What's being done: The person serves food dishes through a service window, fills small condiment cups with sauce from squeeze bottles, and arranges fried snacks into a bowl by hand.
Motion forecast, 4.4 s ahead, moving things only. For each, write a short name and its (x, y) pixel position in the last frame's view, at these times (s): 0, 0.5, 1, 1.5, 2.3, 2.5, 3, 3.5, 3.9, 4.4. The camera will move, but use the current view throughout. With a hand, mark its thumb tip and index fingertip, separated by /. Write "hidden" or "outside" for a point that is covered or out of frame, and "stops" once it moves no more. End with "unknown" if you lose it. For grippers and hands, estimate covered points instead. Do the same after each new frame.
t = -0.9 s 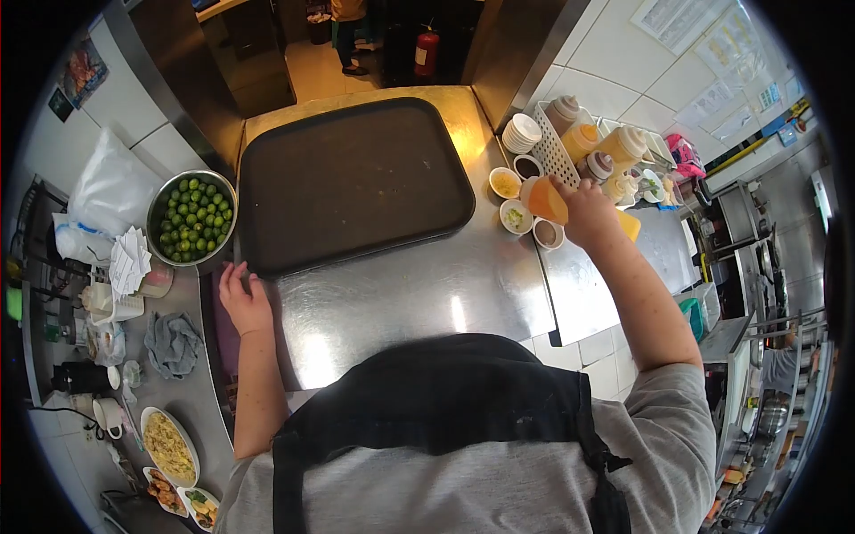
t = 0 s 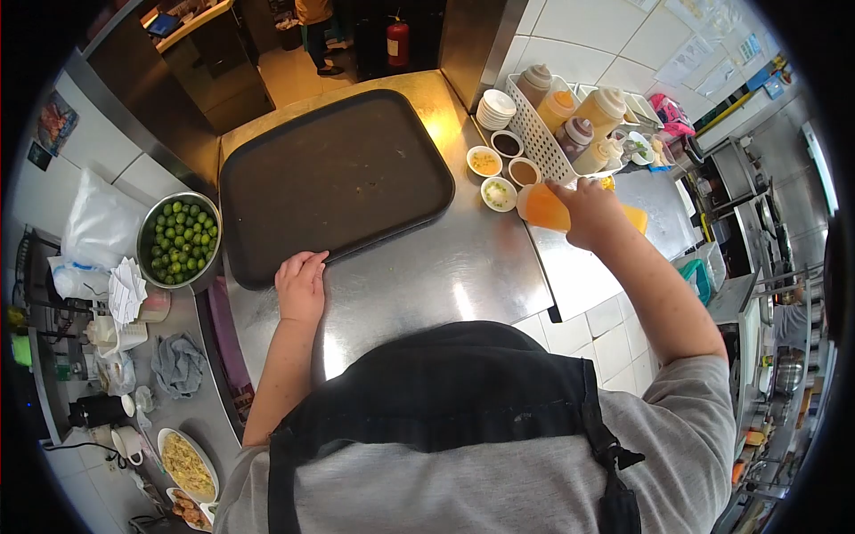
large squeeze bottle of orange sauce: (580, 212) (578, 196) (578, 219) (602, 178) (562, 96) (568, 104) (598, 150) hidden hidden hidden
left hand: (321, 263)/(324, 251) (319, 265)/(322, 254) (318, 266)/(316, 253) (294, 305)/(291, 292) (281, 353)/(274, 345) (281, 354)/(274, 345) (278, 362)/(268, 350) (270, 433)/(252, 417) outside outside
right hand: (580, 226)/(554, 176) (575, 206)/(542, 168) (580, 228)/(559, 182) (613, 173)/(608, 147) (565, 72)/(585, 51) (534, 92)/(556, 54) (386, 340)/(352, 304) (362, 286)/(353, 259) (360, 265)/(365, 235) (256, 483)/(239, 480)

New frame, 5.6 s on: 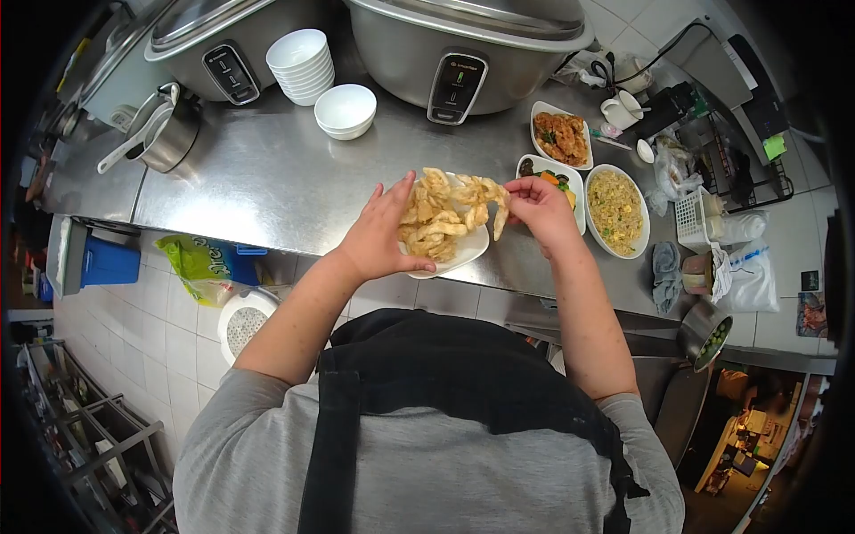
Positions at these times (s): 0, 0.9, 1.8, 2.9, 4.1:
left hand: (429, 263)/(409, 165) (435, 258)/(427, 179) (433, 260)/(412, 191) (429, 242)/(414, 189) (431, 248)/(419, 192)
right hand: (505, 196)/(505, 185) (481, 203)/(487, 194) (447, 171)/(457, 163) (472, 199)/(466, 192) (485, 183)/(487, 171)

